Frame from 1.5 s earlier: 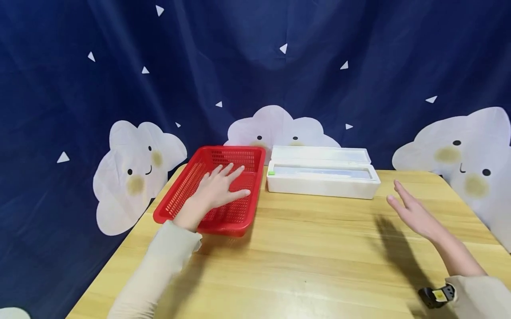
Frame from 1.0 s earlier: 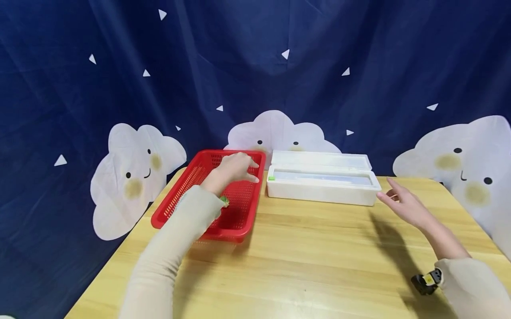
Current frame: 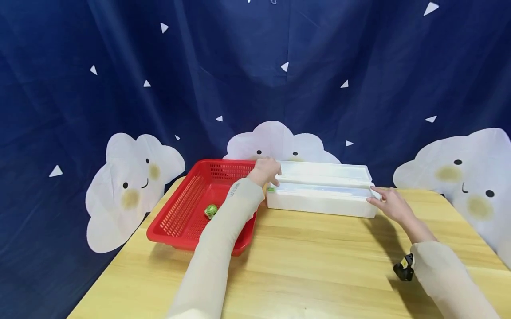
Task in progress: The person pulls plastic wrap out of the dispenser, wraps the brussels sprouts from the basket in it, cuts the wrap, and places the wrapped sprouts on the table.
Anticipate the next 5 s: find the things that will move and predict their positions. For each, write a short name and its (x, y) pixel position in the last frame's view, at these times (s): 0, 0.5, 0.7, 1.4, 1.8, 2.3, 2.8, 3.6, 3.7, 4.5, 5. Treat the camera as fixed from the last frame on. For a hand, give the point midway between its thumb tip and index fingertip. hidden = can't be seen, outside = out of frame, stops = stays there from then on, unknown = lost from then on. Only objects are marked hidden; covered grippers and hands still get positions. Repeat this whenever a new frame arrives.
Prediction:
left hand: (278, 181) (287, 180) (286, 182) (305, 181) (300, 188) (301, 191) (285, 185) (280, 180) (279, 180) (279, 182) (276, 185)
right hand: (370, 193) (362, 190) (359, 190) (357, 192) (355, 192) (355, 191) (360, 192) (367, 194) (366, 194) (367, 182) (365, 181)

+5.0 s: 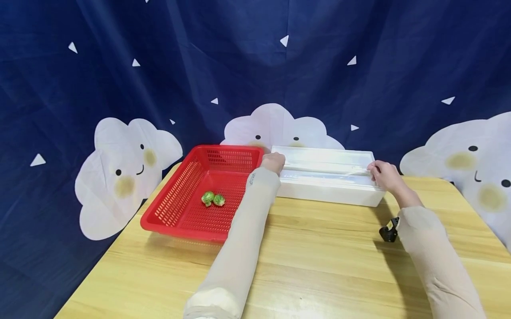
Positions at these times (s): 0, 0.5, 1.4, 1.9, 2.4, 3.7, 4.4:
left hand: (275, 172) (280, 174) (279, 175) (278, 174) (280, 165) (282, 165) (278, 160)

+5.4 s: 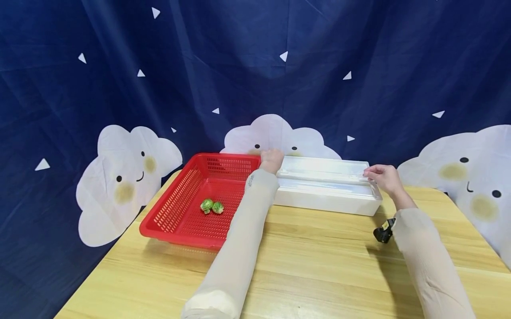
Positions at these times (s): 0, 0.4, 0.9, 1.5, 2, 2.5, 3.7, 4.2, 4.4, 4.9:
clear plastic wrap: (323, 179) (322, 177) (323, 175) (322, 172) (322, 169) (322, 168) (322, 161) (324, 159) stops
left hand: (278, 160) (277, 158) (274, 159) (277, 157) (276, 156) (276, 153) (277, 143) (277, 140) (277, 138) (277, 136)
right hand: (366, 173) (367, 171) (369, 167) (370, 163) (374, 160) (373, 158) (376, 151) (378, 148) (378, 146) (381, 143)

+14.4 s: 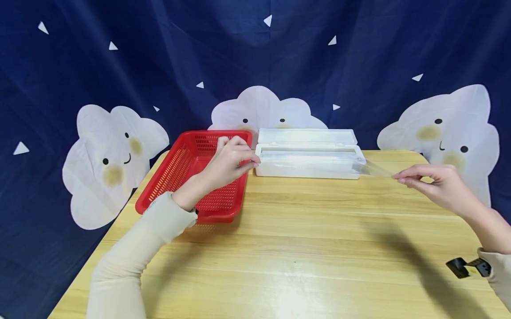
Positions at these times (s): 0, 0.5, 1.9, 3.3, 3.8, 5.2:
clear plastic wrap: (319, 165) (319, 172) (316, 191) (314, 200) stops
left hand: (256, 166) (257, 180) (258, 216) (260, 226) (259, 228) (260, 233)
right hand: (398, 180) (397, 193) (384, 218) (371, 234) (366, 235) (363, 237)

